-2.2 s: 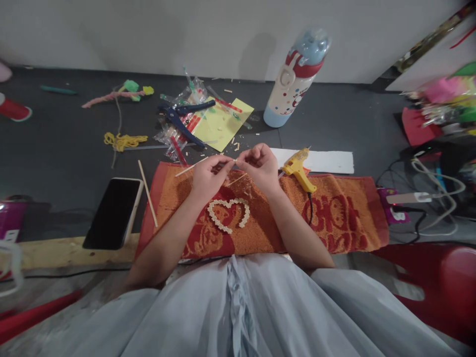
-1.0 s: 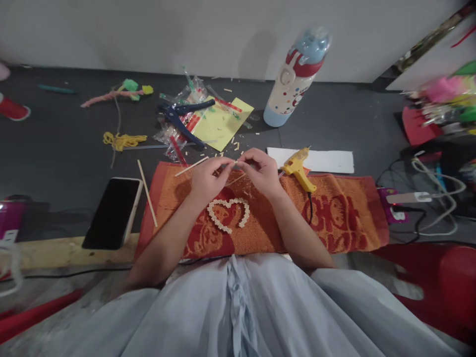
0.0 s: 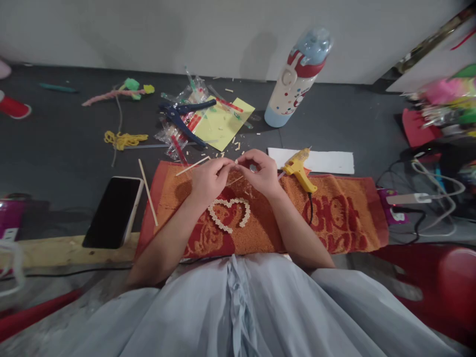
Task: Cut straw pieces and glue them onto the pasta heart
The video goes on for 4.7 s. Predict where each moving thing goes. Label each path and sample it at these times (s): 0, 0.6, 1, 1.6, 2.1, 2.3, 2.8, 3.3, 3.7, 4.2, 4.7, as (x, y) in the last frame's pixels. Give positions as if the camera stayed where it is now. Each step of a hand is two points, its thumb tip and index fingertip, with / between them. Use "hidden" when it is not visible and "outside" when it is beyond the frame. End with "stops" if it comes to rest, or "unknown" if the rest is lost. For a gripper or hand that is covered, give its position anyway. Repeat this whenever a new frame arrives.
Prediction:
left hand: (230, 164)/(233, 166) (237, 158)/(231, 164) (241, 165)/(237, 169) (242, 168)/(237, 171) (241, 168)/(236, 171) stops
right hand: (236, 165)/(238, 165) (243, 160)/(245, 159) (240, 166)/(242, 166) (240, 170)/(240, 170) (240, 170)/(239, 170) (240, 171)/(239, 170) (240, 171)/(239, 170) (240, 172)/(238, 171) (239, 172)/(236, 167) (297, 171)/(308, 164) (302, 173)/(305, 178)

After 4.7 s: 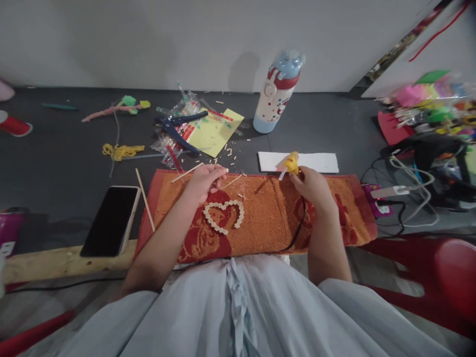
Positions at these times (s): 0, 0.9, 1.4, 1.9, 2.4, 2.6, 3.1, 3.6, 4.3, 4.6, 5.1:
yellow hot glue gun: (292, 164) (289, 156) (262, 168) (261, 169) (261, 169) (260, 169) (262, 169) (262, 169) (291, 165) (288, 164) (284, 172)
small cluster of glued beige pieces: (227, 171) (223, 165) (222, 164) (223, 165) (222, 164) (222, 165) (223, 166) (222, 165) (221, 162) stops
left hand: (229, 171)/(225, 174) (224, 166)/(221, 170) (223, 166)/(220, 168) (223, 166)/(220, 168) (224, 166)/(220, 168) (224, 166)/(220, 168) (224, 167)/(220, 169) (224, 167)/(220, 168) (222, 164)/(218, 167) stops
right hand: (291, 174)/(294, 179) (286, 167)/(275, 168) (261, 180)/(255, 187) (259, 182)/(256, 192) (260, 182)/(258, 193) (259, 182)/(256, 191) (261, 181)/(257, 190) (261, 182)/(258, 191) (282, 174)/(284, 170) (285, 174)/(294, 169) (272, 156)/(272, 153)

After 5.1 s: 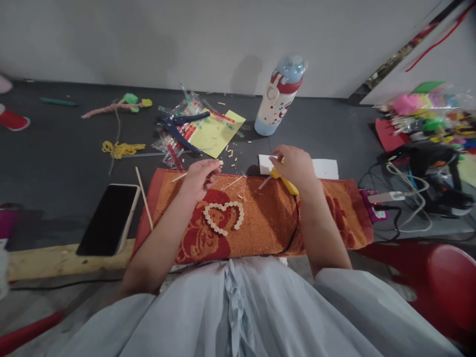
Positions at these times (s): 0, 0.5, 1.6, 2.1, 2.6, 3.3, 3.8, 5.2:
small cluster of glued beige pieces: (221, 163) (222, 164) (227, 168) (231, 169) (232, 171) (231, 169) (232, 170) (236, 174)
left hand: (222, 164)/(219, 166) (223, 165)/(220, 168) (230, 168)/(227, 171) (232, 170)/(230, 172) (232, 171)/(230, 172) (232, 170)/(230, 171) (233, 172)/(231, 172) (239, 176)/(232, 176)
right hand: (273, 158)/(273, 156) (251, 142)/(252, 141) (241, 174)/(240, 168) (245, 177)/(242, 172) (242, 175)/(246, 171) (241, 173)/(241, 170) (241, 174)/(241, 174) (238, 175)/(238, 177)

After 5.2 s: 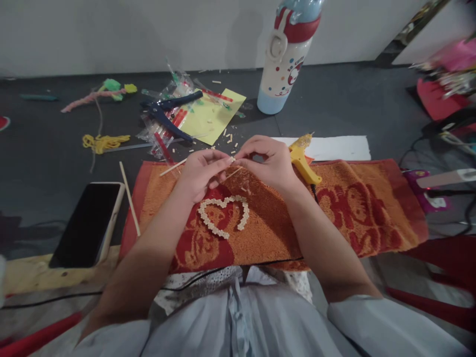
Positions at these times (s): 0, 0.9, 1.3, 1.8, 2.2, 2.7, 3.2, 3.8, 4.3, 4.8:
left hand: (236, 160)/(229, 162) (232, 157)/(230, 156) (231, 157)/(230, 158) (232, 158)/(230, 157) (232, 158)/(229, 158) (233, 158)/(230, 158) (232, 159)/(230, 158) (235, 161)/(232, 165) (237, 156)/(235, 167) (224, 151)/(220, 155)
right hand: (235, 160)/(236, 163) (235, 156)/(237, 160) (235, 156)/(237, 161) (235, 157)/(236, 159) (234, 158)/(237, 161) (234, 158)/(236, 162) (234, 158)/(237, 162) (232, 162)/(228, 155) (236, 162)/(236, 161) (236, 157)/(238, 156)

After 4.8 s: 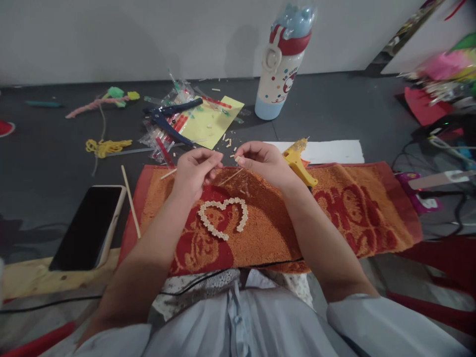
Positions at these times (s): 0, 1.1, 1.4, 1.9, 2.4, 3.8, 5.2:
yellow hot glue gun: (294, 157) (294, 157) (294, 157) (294, 157) (294, 157) (294, 157) (308, 154)
small cluster of glued beige pieces: (237, 158) (236, 153) (229, 160) stops
left hand: (224, 154)/(220, 159) (212, 155)/(213, 151) (227, 158)/(227, 163) (230, 162)/(229, 167) (231, 164)/(228, 164) (230, 162)/(226, 168) (228, 163)/(221, 166)
right hand: (235, 160)/(237, 160) (236, 153)/(237, 152) (233, 161)/(230, 161) (231, 164)/(230, 166) (230, 164)/(230, 161) (232, 162)/(230, 165) (305, 164)/(305, 168)

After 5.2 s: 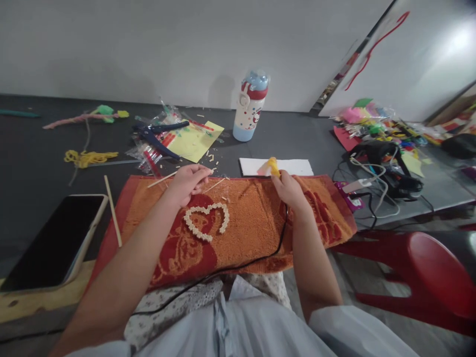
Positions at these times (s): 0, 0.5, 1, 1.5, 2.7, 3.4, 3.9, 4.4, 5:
yellow hot glue gun: (273, 167) (283, 154) (238, 163) (238, 165) (240, 165) stops
small cluster of glued beige pieces: (212, 171) (208, 166) (203, 161) (204, 162) stops
left hand: (213, 173)/(207, 175) (208, 167)/(207, 170) (202, 162)/(203, 166) (203, 162)/(204, 167) stops
right hand: (273, 175)/(274, 179) (280, 160)/(273, 161) (240, 176)/(241, 189) (239, 179)/(239, 191) (242, 180)/(240, 193) (243, 179)/(241, 191) (243, 180)/(241, 191) (244, 180)/(244, 194) (244, 180)/(245, 195)

